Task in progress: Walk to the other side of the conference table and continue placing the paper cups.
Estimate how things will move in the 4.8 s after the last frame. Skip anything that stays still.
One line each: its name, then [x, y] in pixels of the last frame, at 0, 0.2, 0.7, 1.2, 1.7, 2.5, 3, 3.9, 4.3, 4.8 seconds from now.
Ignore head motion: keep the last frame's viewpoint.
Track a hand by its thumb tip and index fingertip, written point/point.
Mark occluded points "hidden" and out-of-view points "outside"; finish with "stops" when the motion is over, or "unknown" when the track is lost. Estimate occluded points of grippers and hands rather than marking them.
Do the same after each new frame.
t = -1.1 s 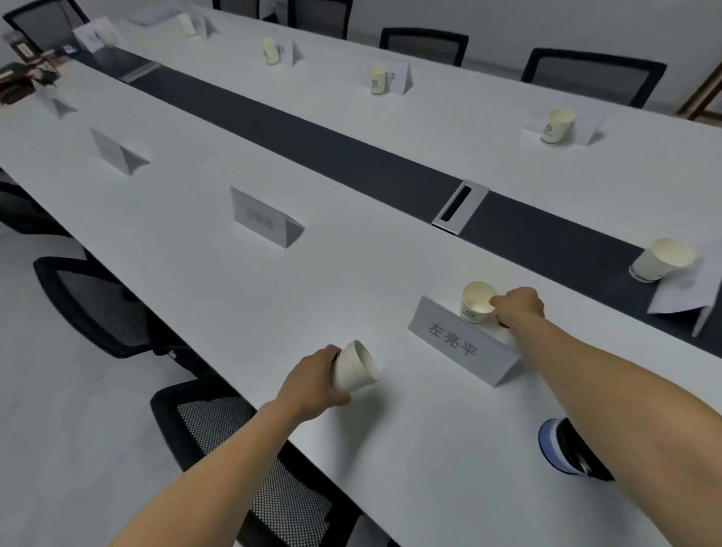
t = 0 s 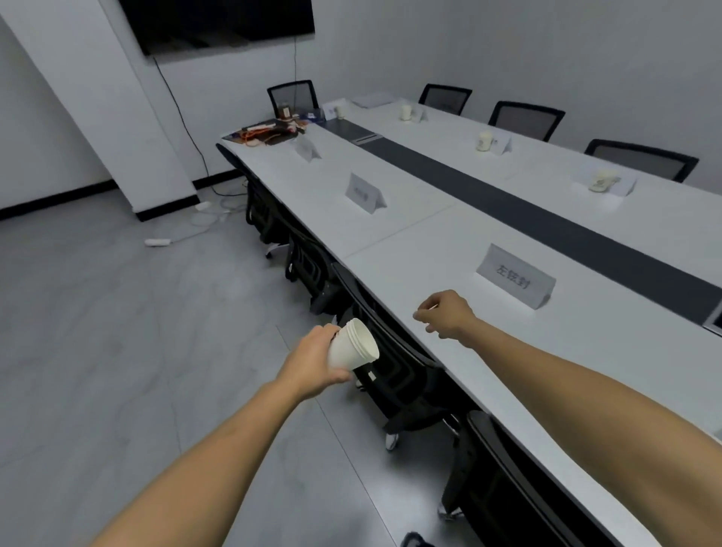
stack of white paper cups: [353, 345] [342, 304] [339, 233] [356, 203] [396, 199] [432, 229] [395, 201] [294, 153] [314, 144] [329, 151]
white paper cup: hidden hidden hidden hidden [427, 183] [523, 239] [503, 218] hidden hidden hidden
left hand: [354, 376]/[346, 336] [342, 329]/[334, 295] [336, 247]/[334, 227] [346, 212]/[355, 197] [387, 209]/[397, 197] [422, 235]/[430, 228] [386, 209]/[393, 200] [288, 160]/[295, 151] [307, 150]/[314, 140] [324, 157]/[331, 151]
right hand: [416, 315]/[420, 317] [384, 286]/[391, 290] [350, 228]/[357, 227] [368, 208]/[371, 207] [450, 198]/[445, 198] [532, 256]/[538, 258] [471, 201]/[476, 205] [301, 155]/[305, 154] [322, 148]/[323, 146] [383, 160]/[385, 162]

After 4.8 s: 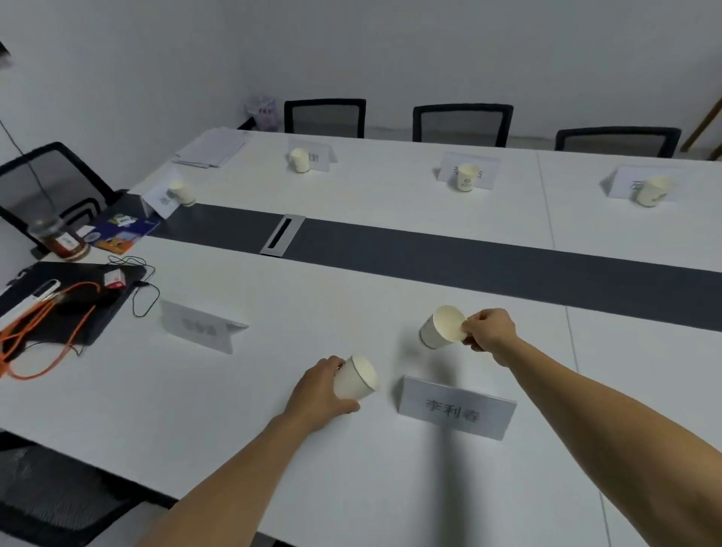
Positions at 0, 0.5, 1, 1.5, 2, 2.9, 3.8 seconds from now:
stack of white paper cups: [354, 378] [350, 380] [304, 404] [78, 471] outside [177, 278] [198, 290]
white paper cup: [442, 327] [451, 359] stops
left hand: [360, 404]/[346, 367] [352, 403]/[343, 372] [310, 434]/[295, 394] [82, 512]/[67, 461] outside [87, 348]/[97, 335] [130, 356]/[142, 339]
right hand: [466, 327]/[467, 327] [458, 357]/[465, 355] [427, 345]/[437, 348] [131, 432]/[150, 431] outside [192, 280]/[197, 283] [210, 293]/[212, 298]

